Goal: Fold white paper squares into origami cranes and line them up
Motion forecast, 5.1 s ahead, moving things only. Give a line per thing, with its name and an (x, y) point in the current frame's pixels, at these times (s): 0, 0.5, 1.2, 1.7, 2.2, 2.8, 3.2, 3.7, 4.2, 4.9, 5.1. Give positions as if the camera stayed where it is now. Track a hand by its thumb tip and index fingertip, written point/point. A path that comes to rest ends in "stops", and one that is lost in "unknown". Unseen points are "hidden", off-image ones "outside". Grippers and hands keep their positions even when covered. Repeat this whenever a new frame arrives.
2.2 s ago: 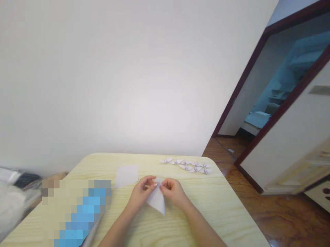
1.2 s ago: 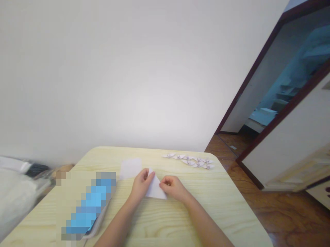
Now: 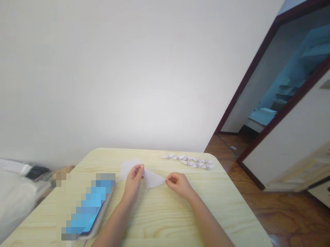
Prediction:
folded white origami paper: (153, 179) (159, 164) (154, 170) (160, 176) (160, 175) (160, 176) (159, 175) (160, 177) (158, 177) (163, 187) (164, 188)
left hand: (144, 167)/(144, 167) (149, 169)/(149, 171) (153, 172)/(152, 173) (157, 175)/(159, 176) (158, 175)/(158, 177) (158, 175)/(158, 177) (159, 175)/(159, 177) (160, 176)/(159, 180) (158, 174)/(158, 176) (162, 180)/(164, 182) (162, 182)/(163, 182)
right hand: (167, 181)/(166, 184) (172, 172)/(170, 174) (166, 174)/(165, 172) (167, 173)/(166, 175) (167, 174)/(166, 174) (166, 174)/(167, 174) (167, 174)/(166, 175) (166, 174)/(166, 175) (165, 176)/(165, 176) (163, 177)/(164, 178) (163, 177)/(164, 178)

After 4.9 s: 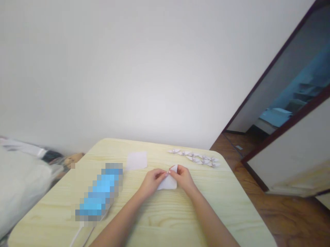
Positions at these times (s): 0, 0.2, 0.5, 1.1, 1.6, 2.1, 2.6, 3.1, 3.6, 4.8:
folded white origami paper: (169, 180) (170, 181) (170, 183) (168, 173) (167, 171) (168, 171) (167, 171) (167, 171) (167, 171) (171, 186)
left hand: (169, 174)/(170, 175) (168, 175)/(168, 176) (168, 176)/(169, 178) (165, 172)/(165, 174) (166, 171)/(164, 172) (165, 170)/(165, 172) (166, 171)/(164, 173) (166, 170)/(165, 173) (165, 169)/(165, 171) (169, 179)/(166, 182)
right hand: (169, 171)/(170, 171) (170, 170)/(170, 172) (171, 169)/(171, 173) (171, 172)/(171, 172) (173, 170)/(172, 169) (172, 172)/(172, 169) (174, 168)/(174, 170) (174, 169)/(172, 168) (175, 167)/(174, 170) (177, 166)/(177, 170)

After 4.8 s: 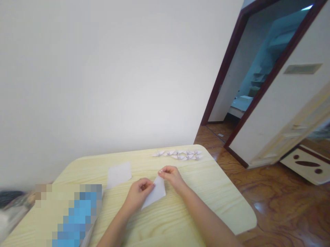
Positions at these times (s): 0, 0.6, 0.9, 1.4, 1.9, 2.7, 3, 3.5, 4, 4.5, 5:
folded white origami paper: (157, 191) (159, 187) (163, 179) (156, 185) (151, 181) (152, 183) (150, 185) (151, 179) (156, 180) stops
left hand: (154, 185)/(153, 189) (154, 183)/(153, 189) (155, 186)/(152, 193) (153, 181)/(152, 184) (148, 178)/(148, 178) (149, 178)/(149, 182) (149, 178)/(148, 183) (150, 180)/(149, 176) (151, 181)/(151, 180) (149, 179)/(149, 179) (149, 179)/(148, 179)
right hand: (160, 170)/(162, 173) (156, 175)/(159, 175) (163, 167)/(165, 168) (157, 173)/(157, 173) (158, 178)/(157, 176) (160, 176)/(158, 176) (159, 180)/(155, 183) (159, 179)/(152, 176) (158, 173)/(158, 173) stops

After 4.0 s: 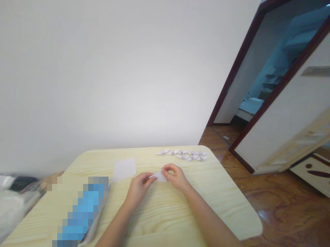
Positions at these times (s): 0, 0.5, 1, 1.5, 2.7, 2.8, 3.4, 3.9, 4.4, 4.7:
folded white origami paper: (160, 177) (160, 178) (159, 177) (160, 178) (158, 184) (157, 185) (156, 186) (154, 182) stops
left hand: (155, 178)/(155, 177) (154, 176)/(154, 176) (153, 176)/(153, 176) (153, 176)/(152, 178) (156, 177)/(157, 177) (157, 178)/(157, 177) (154, 177)/(154, 181) (150, 174)/(151, 177) (151, 173)/(150, 176) (153, 173)/(151, 178)
right hand: (163, 171)/(162, 170) (162, 172)/(161, 171) (163, 171)/(162, 171) (163, 172)/(162, 173) (159, 176)/(159, 179) (158, 178)/(158, 181) (156, 181)/(156, 181) (159, 177)/(161, 179) (161, 172)/(165, 179) (162, 169)/(166, 178)

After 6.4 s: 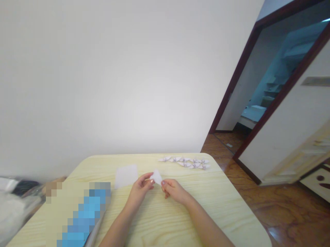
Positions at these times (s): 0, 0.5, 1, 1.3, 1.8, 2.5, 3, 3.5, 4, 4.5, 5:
folded white origami paper: (157, 178) (158, 177) (155, 183) (157, 184) (160, 180) (160, 181) (161, 184) (163, 184) (159, 182) (161, 187) (162, 192)
left hand: (154, 180)/(153, 174) (153, 179)/(154, 175) (153, 178)/(155, 177) (154, 180)/(157, 178) (155, 180)/(158, 178) (156, 180)/(157, 178) (158, 183)/(159, 185) (160, 183)/(159, 184) (156, 180)/(155, 182) (159, 183)/(159, 185) (161, 186)/(159, 191)
right hand: (161, 181)/(164, 191) (165, 177)/(163, 178) (162, 183)/(158, 180) (160, 186)/(157, 181) (158, 184)/(156, 181) (162, 177)/(166, 171) (163, 176)/(164, 176) (166, 173)/(166, 174) (164, 174)/(164, 176) (160, 181)/(163, 174) (163, 177)/(162, 181)

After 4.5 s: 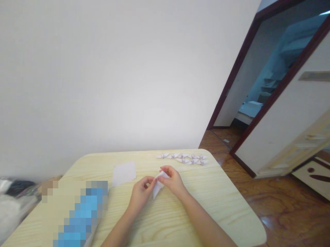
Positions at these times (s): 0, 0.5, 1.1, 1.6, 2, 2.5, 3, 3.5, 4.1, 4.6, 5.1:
folded white origami paper: (159, 184) (160, 188) (158, 179) (159, 178) (157, 179) (157, 182) (156, 179) (160, 178) (158, 179) (158, 175) (156, 173)
left hand: (157, 180)/(158, 182) (159, 183)/(158, 188) (153, 179)/(154, 182) (153, 180)/(154, 177) (153, 178)/(153, 180) (155, 180)/(154, 179) (154, 179)/(153, 179) (156, 181)/(156, 181) (155, 180)/(157, 178) (154, 177)/(156, 174) (153, 176)/(154, 172)
right hand: (158, 178)/(161, 170) (161, 174)/(160, 178) (157, 182)/(160, 173) (162, 178)/(162, 168) (161, 176)/(162, 172) (161, 179)/(162, 177) (160, 179)/(160, 180) (158, 179)/(160, 179) (158, 182)/(156, 178) (156, 181)/(155, 177) (159, 176)/(159, 172)

